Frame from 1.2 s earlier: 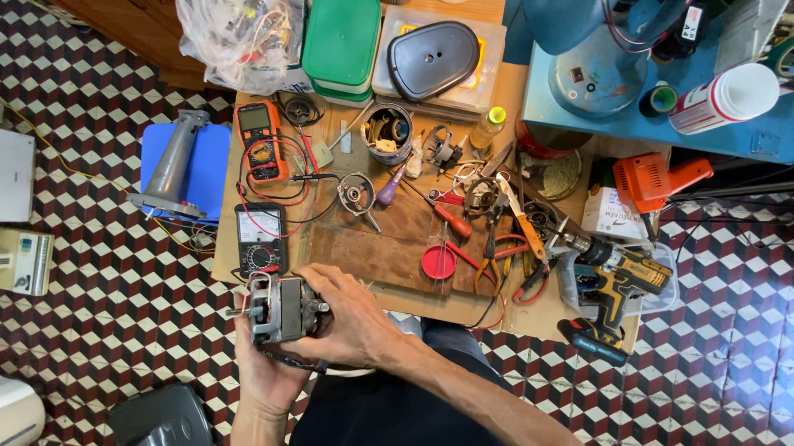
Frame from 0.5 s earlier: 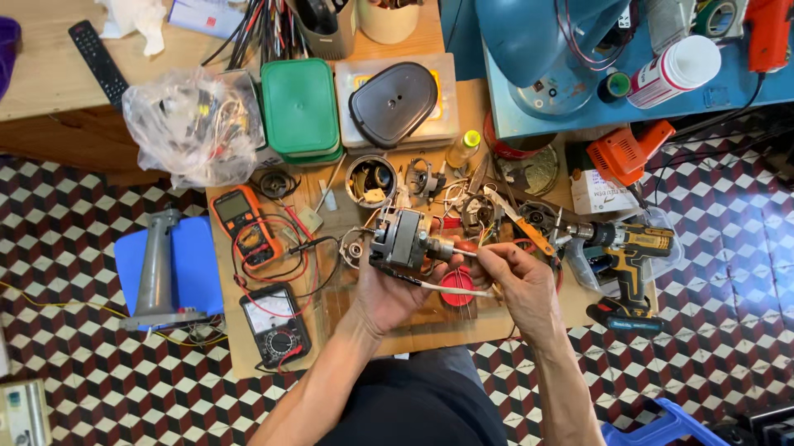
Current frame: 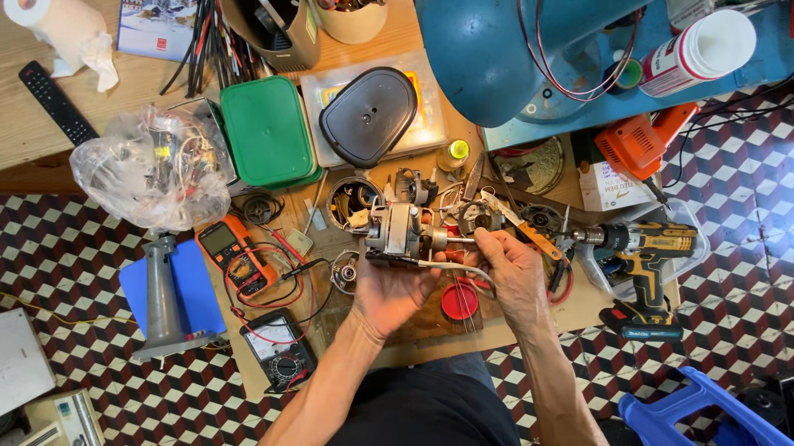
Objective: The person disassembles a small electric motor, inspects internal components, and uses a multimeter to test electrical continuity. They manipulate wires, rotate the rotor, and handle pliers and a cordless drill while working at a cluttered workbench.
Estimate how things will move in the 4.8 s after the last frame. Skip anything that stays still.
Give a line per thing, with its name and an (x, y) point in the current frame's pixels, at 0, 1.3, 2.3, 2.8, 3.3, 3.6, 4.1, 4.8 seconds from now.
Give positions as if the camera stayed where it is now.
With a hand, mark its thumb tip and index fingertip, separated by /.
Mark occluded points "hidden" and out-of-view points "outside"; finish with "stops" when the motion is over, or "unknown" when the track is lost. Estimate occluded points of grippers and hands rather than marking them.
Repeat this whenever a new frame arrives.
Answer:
small electric motor with wires: (397, 233) (318, 277) (336, 275) (341, 274) (350, 277) (351, 284) (364, 290) (364, 283)
orange-handled needle-nose pliers: hidden (508, 276) (485, 254) (444, 263) (467, 268) (479, 270) stops
left hand: (368, 231)/(419, 228) (278, 263)/(338, 250) (310, 268)/(359, 258) (304, 265)/(361, 255) (314, 271)/(365, 264) (316, 271)/(372, 273) (313, 270)/(380, 272) (316, 270)/(370, 270)
right hand: (485, 235)/(473, 252) (506, 282)/(511, 277) (452, 272)/(464, 247) (435, 282)/(442, 250) (456, 263)/(434, 265) (432, 275)/(421, 282) (447, 273)/(440, 292) (441, 289)/(429, 298)

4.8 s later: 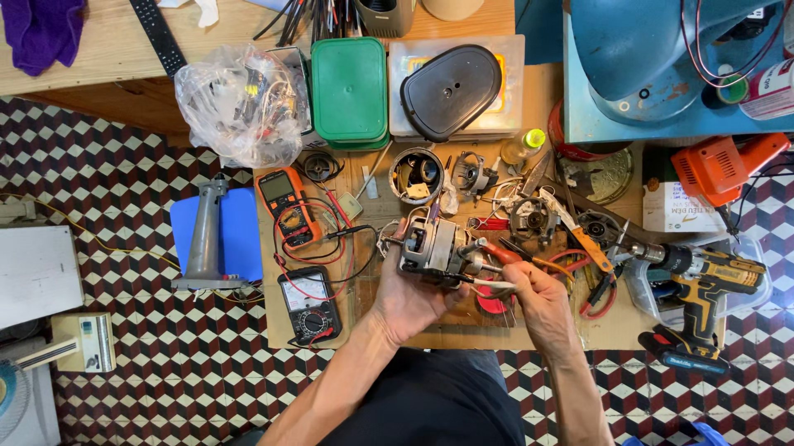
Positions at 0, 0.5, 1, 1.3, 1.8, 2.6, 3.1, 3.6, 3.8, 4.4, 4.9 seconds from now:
small electric motor with wires: (437, 248) (435, 261) (361, 315) (279, 377) (201, 331) (292, 292) (261, 300) (250, 308) (262, 302) (275, 291) (306, 280)
round red lid: (493, 297) (493, 297) (493, 297) (493, 297) (493, 297) (493, 297) (493, 297) (493, 297) (493, 297) (509, 297) (423, 264)
round metal motor end cap: (391, 237) (391, 237) (391, 237) (391, 237) (391, 237) (391, 237) (391, 237) (394, 246) (377, 256) stops
left hand: (397, 225)/(450, 235) (402, 223)/(452, 242) (329, 291)/(374, 299) (225, 352)/(293, 339) (135, 350)/(199, 295) (270, 290)/(290, 273) (225, 302)/(262, 280) (215, 309)/(249, 288) (227, 301)/(261, 284) (243, 285)/(273, 270) (280, 272)/(306, 257)
right hand: (509, 269)/(493, 276) (491, 312)/(496, 307) (439, 352)/(435, 342) (458, 337)/(471, 313) (521, 298)/(527, 288) (408, 285)/(414, 265) (415, 271)/(425, 253) (413, 250)/(417, 242) (412, 248)/(413, 236) (493, 301)/(538, 290) (426, 337)/(441, 312)

